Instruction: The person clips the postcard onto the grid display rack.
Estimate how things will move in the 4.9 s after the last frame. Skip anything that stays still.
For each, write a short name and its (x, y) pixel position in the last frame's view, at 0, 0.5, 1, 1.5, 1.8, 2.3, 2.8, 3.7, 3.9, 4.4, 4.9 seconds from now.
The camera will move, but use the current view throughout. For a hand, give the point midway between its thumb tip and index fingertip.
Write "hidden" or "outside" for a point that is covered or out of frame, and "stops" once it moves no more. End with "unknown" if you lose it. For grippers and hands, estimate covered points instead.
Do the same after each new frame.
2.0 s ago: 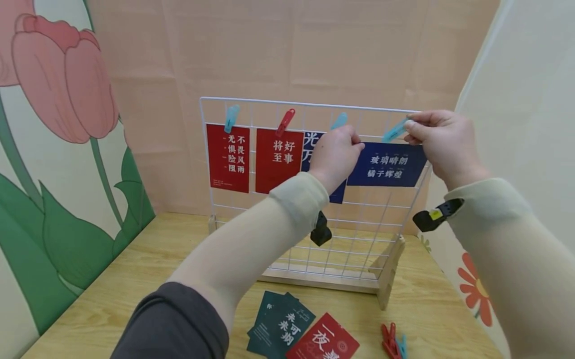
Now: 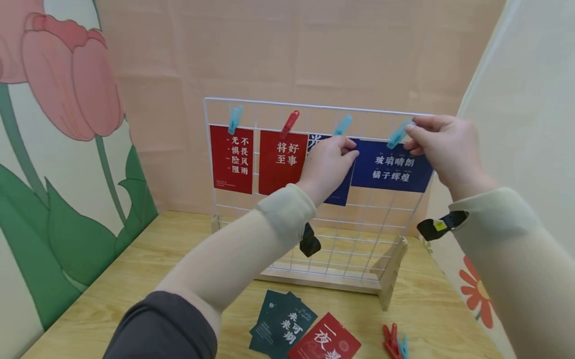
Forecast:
dark green postcard (未来可期): (289, 324) (289, 324) (289, 324) (289, 324) (289, 324) (289, 324) (287, 327) (287, 328) (284, 329) (281, 329) (278, 329)
light blue clip: (404, 346) (404, 346) (404, 346) hidden hidden hidden hidden (404, 347) (407, 348) (406, 338) (409, 334)
left hand: (369, 151) (345, 185) (320, 209) (295, 241) (287, 263) (288, 293) (303, 299) (308, 307) (304, 307) (294, 306) (290, 304)
right hand: (418, 123) (428, 143) (400, 190) (371, 239) (364, 264) (369, 297) (391, 312) (415, 337) (418, 338) (414, 342) (416, 337)

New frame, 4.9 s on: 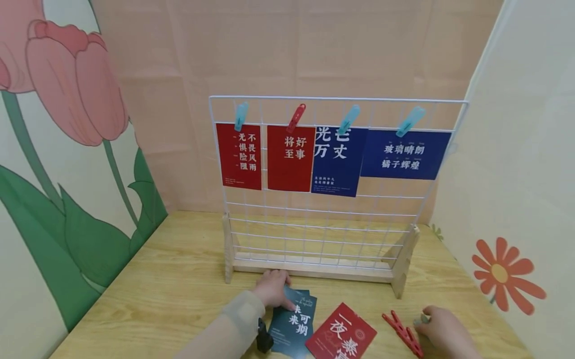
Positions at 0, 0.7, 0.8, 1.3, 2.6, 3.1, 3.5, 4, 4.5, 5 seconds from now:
dark green postcard (未来可期): (295, 321) (290, 309) (289, 307) (289, 286) (255, 260) (247, 247) (244, 232) (246, 226) stops
light blue clip: (424, 321) (413, 303) (408, 301) (393, 290) (313, 236) (293, 230) (285, 227) (278, 222) (269, 217) (258, 207)
left hand: (304, 297) (292, 279) (291, 278) (281, 267) (250, 233) (240, 221) (237, 212) (239, 205) stops
right hand: (430, 324) (419, 292) (416, 289) (399, 279) (326, 232) (306, 226) (297, 221) (290, 218) (280, 214) (271, 206)

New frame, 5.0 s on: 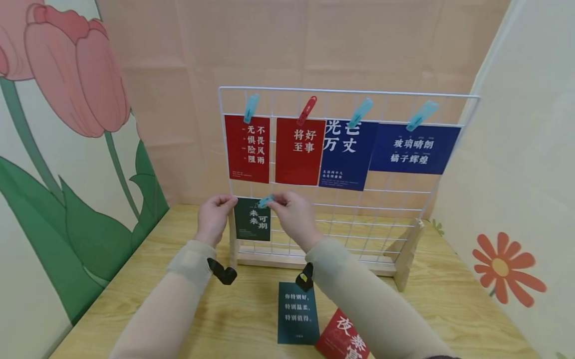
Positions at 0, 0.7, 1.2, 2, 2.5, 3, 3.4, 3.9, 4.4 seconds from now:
light blue clip: (266, 201) (258, 196) stops
left hand: (246, 199) (246, 199) (247, 199) (246, 197) (240, 203) (259, 234) (287, 272) (299, 289) (298, 295)
right hand: (278, 200) (269, 195) (265, 197) (278, 214) (327, 246) (367, 267) (403, 280) (411, 304) (398, 307)

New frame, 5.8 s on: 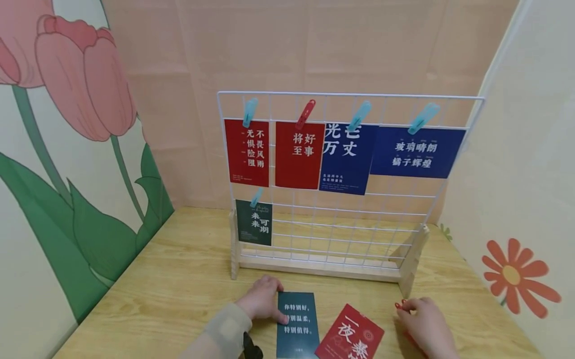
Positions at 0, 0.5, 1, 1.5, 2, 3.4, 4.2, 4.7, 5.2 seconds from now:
dark green postcard with three text lines (你特别好): (297, 323) (298, 323) (297, 323) (295, 319) (292, 315) (288, 299) (288, 284) (290, 279) (289, 273)
red clip: (402, 307) (407, 308) (409, 306) (407, 307) (399, 303) (374, 283) (359, 269) (353, 261) (345, 257)
left hand: (297, 307) (295, 306) (297, 308) (291, 295) (288, 283) (283, 267) (282, 255) (283, 250) (283, 245)
right hand: (410, 311) (414, 303) (418, 293) (416, 294) (413, 293) (389, 277) (375, 261) (368, 253) (360, 249)

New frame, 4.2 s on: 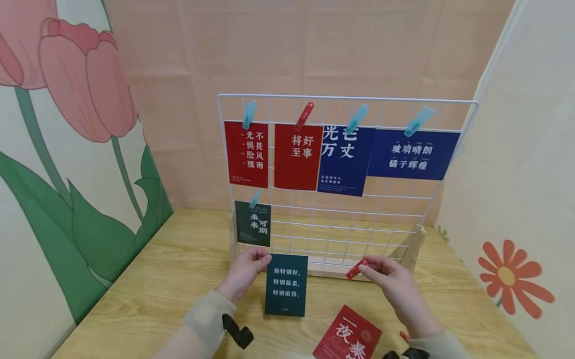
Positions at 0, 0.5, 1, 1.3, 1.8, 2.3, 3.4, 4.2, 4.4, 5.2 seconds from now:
dark green postcard with three text lines (你特别好): (287, 284) (288, 279) (287, 273) (289, 269) (290, 257) (291, 249) (293, 237) (294, 232) stops
red clip: (357, 269) (350, 261) (342, 257) (339, 254) (335, 249) (333, 245) (325, 230) (314, 216) (312, 212) (305, 204)
left hand: (281, 255) (281, 251) (281, 246) (282, 242) (283, 233) (284, 227) (286, 215) (288, 210) stops
right hand: (373, 261) (365, 253) (357, 250) (353, 247) (349, 243) (347, 240) (338, 225) (327, 211) (325, 207) (317, 200)

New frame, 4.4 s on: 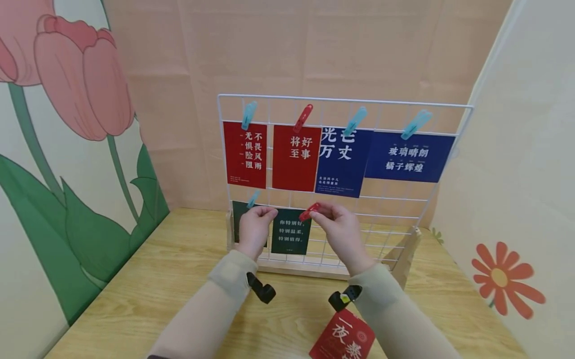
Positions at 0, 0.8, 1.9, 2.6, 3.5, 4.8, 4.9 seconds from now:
red clip: (309, 212) (302, 205) (298, 204) stops
left hand: (286, 210) (285, 209) (286, 208) (283, 212) (293, 238) (344, 296) (348, 300)
right hand: (322, 208) (315, 201) (309, 200) (312, 201) (328, 239) (372, 287) (377, 291)

